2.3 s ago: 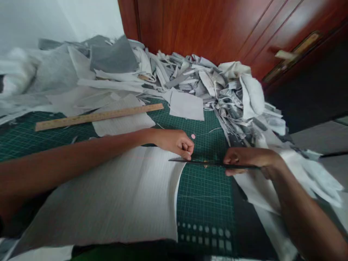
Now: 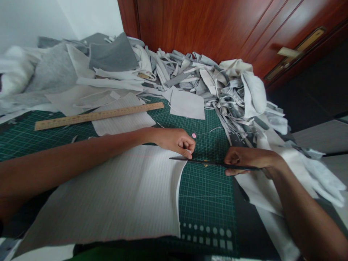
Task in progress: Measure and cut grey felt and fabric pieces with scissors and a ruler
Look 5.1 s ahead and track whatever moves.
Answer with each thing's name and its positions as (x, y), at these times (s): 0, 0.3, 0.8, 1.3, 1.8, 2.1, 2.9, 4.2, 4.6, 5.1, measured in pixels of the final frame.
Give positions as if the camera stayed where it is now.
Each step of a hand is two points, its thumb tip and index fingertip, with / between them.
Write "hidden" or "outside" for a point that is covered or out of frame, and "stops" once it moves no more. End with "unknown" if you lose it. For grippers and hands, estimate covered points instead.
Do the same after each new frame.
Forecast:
black tailor's scissors: (212, 163) (211, 163) (211, 163) (212, 164) (208, 163) (203, 163) (198, 162) (198, 161) stops
right hand: (225, 179)/(243, 171) (226, 180)/(244, 171) (225, 178)/(244, 170) (227, 180)/(241, 169) (224, 181)/(237, 171) (219, 179)/(232, 172) (207, 176)/(230, 171) (209, 176)/(227, 173) (208, 174)/(227, 172) (207, 171)/(226, 171)

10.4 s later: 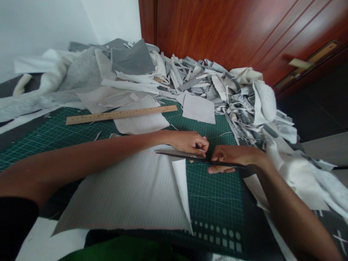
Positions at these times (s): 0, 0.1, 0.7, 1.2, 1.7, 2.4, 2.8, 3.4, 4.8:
right hand: (207, 175)/(228, 171) (207, 175)/(228, 171) (208, 174)/(230, 171) (208, 164)/(225, 167) (208, 165)/(226, 166) (207, 165)/(226, 166) (207, 167)/(226, 166) (206, 166)/(226, 166) (204, 169)/(224, 168)

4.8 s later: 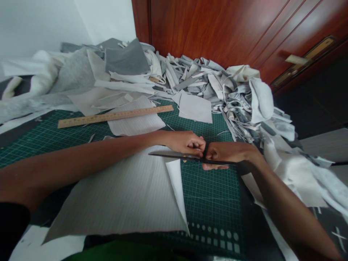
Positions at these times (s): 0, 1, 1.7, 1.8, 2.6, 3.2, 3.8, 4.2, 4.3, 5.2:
black tailor's scissors: (190, 159) (189, 160) (183, 158) (183, 158) (181, 155) stops
left hand: (203, 158)/(198, 158) (205, 151)/(199, 148) (206, 150)/(201, 147) (207, 150)/(201, 147) (206, 148)/(200, 148) (207, 150)/(200, 148) (207, 152)/(199, 148) stops
right hand: (200, 170)/(221, 168) (206, 172)/(220, 170) (199, 169)/(209, 170) (197, 169)/(209, 169) (191, 169)/(208, 168) (189, 171)/(205, 167) (187, 169)/(206, 166) stops

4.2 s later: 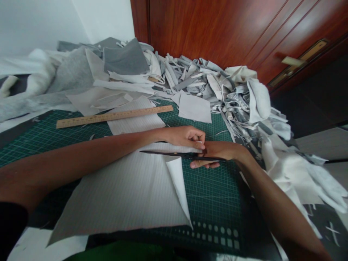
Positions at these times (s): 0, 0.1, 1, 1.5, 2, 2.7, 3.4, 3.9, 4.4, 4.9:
black tailor's scissors: (181, 155) (181, 155) (181, 156) (181, 158) (175, 160) (171, 159) (170, 160) stops
large pale striped fabric piece: (132, 187) (132, 187) (131, 187) (131, 189) (132, 193) (131, 194) (131, 194) (128, 199) (127, 198) (127, 196)
left hand: (207, 153)/(199, 148) (208, 153)/(198, 148) (206, 153)/(198, 148) (210, 156)/(200, 149) (215, 151)/(205, 146) (217, 148)/(206, 143) (213, 147)/(205, 144) (217, 151)/(206, 145) (217, 151)/(205, 145) (215, 148)/(205, 145)
right hand: (189, 169)/(208, 167) (189, 169)/(208, 166) (187, 169)/(206, 166) (190, 172)/(212, 169) (185, 174)/(208, 171) (181, 175)/(202, 171) stops

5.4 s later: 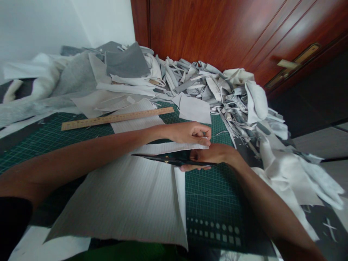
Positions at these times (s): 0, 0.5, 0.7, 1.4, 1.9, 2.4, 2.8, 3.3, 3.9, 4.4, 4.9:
black tailor's scissors: (171, 160) (170, 160) (167, 159) (158, 160) (157, 160) (156, 162) (153, 161) (155, 158) (167, 159) (170, 161) (170, 163)
large pale striped fabric piece: (132, 194) (134, 190) (132, 191) (129, 194) (128, 195) (129, 195) (128, 196) (130, 193) (142, 191) (150, 195) (153, 195)
left hand: (213, 149)/(205, 145) (212, 147)/(205, 144) (212, 144)/(205, 142) (211, 135)/(204, 132) (208, 130)/(201, 127) (205, 123)/(197, 120) (204, 119)/(195, 117) (196, 105)/(194, 103) (156, 204)/(159, 211) (183, 220)/(187, 210) (192, 216)/(191, 207)
right hand: (180, 172)/(200, 169) (179, 172)/(201, 172) (175, 173)/(201, 171) (166, 176)/(192, 169) (165, 173)/(192, 169) (162, 176)/(192, 172) (158, 176)/(190, 171) (163, 170)/(189, 172) (172, 173)/(196, 181) (177, 177)/(203, 185) (187, 177)/(205, 184)

